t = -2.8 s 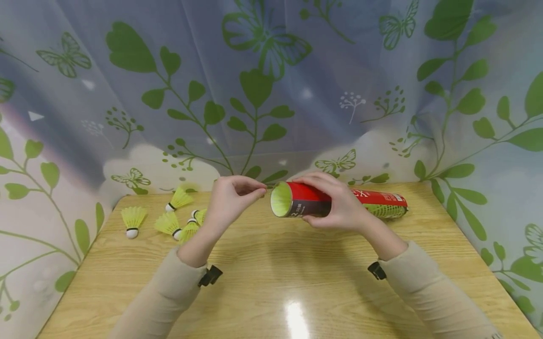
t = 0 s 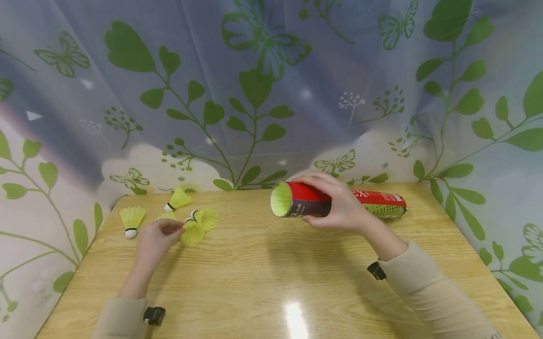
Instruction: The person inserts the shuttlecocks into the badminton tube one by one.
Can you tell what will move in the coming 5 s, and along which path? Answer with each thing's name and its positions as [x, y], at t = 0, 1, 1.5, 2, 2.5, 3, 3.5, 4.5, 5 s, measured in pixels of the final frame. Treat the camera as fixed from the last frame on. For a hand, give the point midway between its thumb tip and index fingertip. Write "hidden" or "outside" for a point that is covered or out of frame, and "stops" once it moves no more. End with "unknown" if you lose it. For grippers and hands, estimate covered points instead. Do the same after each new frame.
yellow shuttlecock: [193, 233] [178, 226] [181, 224] [195, 219] [211, 212] [225, 207] [239, 202] [271, 204] [275, 203]
left hand: [188, 224] [172, 220] [174, 218] [186, 211] [200, 204] [213, 198] [227, 192] [258, 195] [266, 196]

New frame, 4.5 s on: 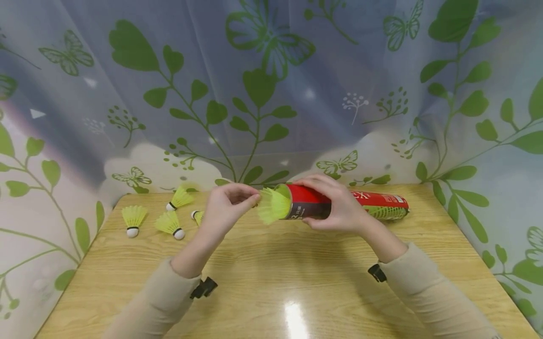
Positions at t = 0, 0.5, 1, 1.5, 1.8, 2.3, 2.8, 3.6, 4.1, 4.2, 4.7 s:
yellow shuttlecock: [198, 218] [198, 218] [198, 218] [198, 218] [198, 218] [198, 218] [198, 218] [198, 218] [198, 218] [198, 218] [210, 218]
left hand: [260, 196] [268, 196] [275, 195] [275, 195] [273, 195] [256, 196] [229, 199] [212, 206] [209, 210] [208, 210] [203, 211]

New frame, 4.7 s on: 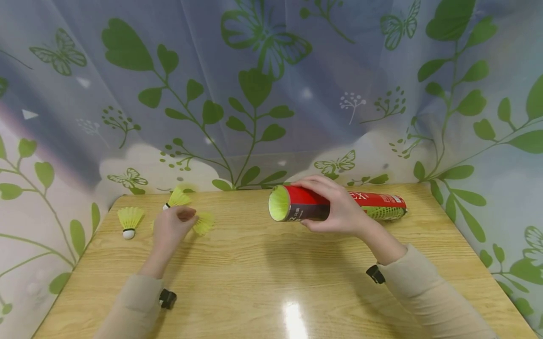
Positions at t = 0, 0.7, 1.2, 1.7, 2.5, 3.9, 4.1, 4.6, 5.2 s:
yellow shuttlecock: [203, 223] [198, 224] [204, 221] [218, 214] [241, 206] [271, 210] stops
left hand: [200, 212] [194, 208] [201, 203] [212, 196] [238, 185] [264, 195] [266, 194] [272, 196] [274, 196]

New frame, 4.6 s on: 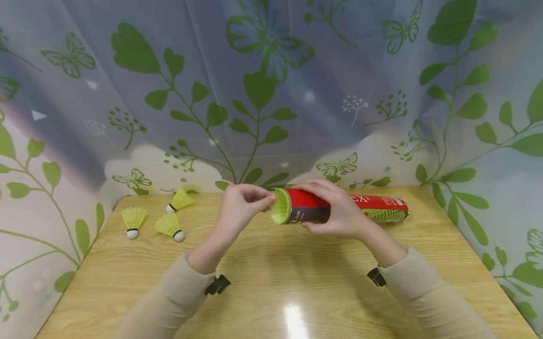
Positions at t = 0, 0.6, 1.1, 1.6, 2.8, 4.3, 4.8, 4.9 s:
left hand: [275, 196] [276, 197] [272, 196] [274, 196] [225, 203] [168, 211] [165, 217] [166, 219]

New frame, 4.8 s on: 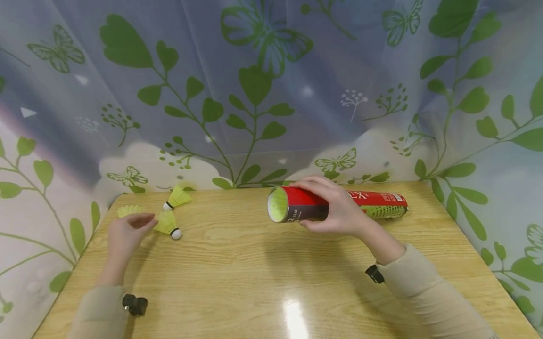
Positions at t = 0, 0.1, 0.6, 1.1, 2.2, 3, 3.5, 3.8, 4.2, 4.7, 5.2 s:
yellow shuttlecock: [168, 224] [169, 225] [170, 227] [175, 218] [237, 200] [271, 203] [277, 203] [279, 203] [280, 202] [281, 200] hidden
left hand: [162, 215] [163, 217] [166, 221] [171, 212] [226, 194] [266, 199] [275, 200] [278, 200] [282, 200] [282, 201] [258, 204]

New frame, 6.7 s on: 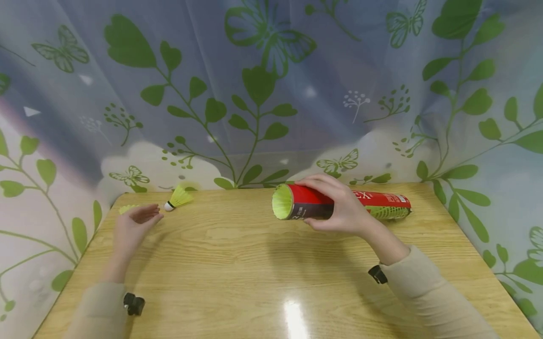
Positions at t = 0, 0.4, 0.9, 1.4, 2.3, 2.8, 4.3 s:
yellow shuttlecock: [128, 209] [128, 209] [128, 209] [128, 209] [134, 226] [136, 229] [222, 185]
left hand: [167, 208] [144, 204] [129, 202] [132, 202] [139, 214] [139, 216] [212, 181]

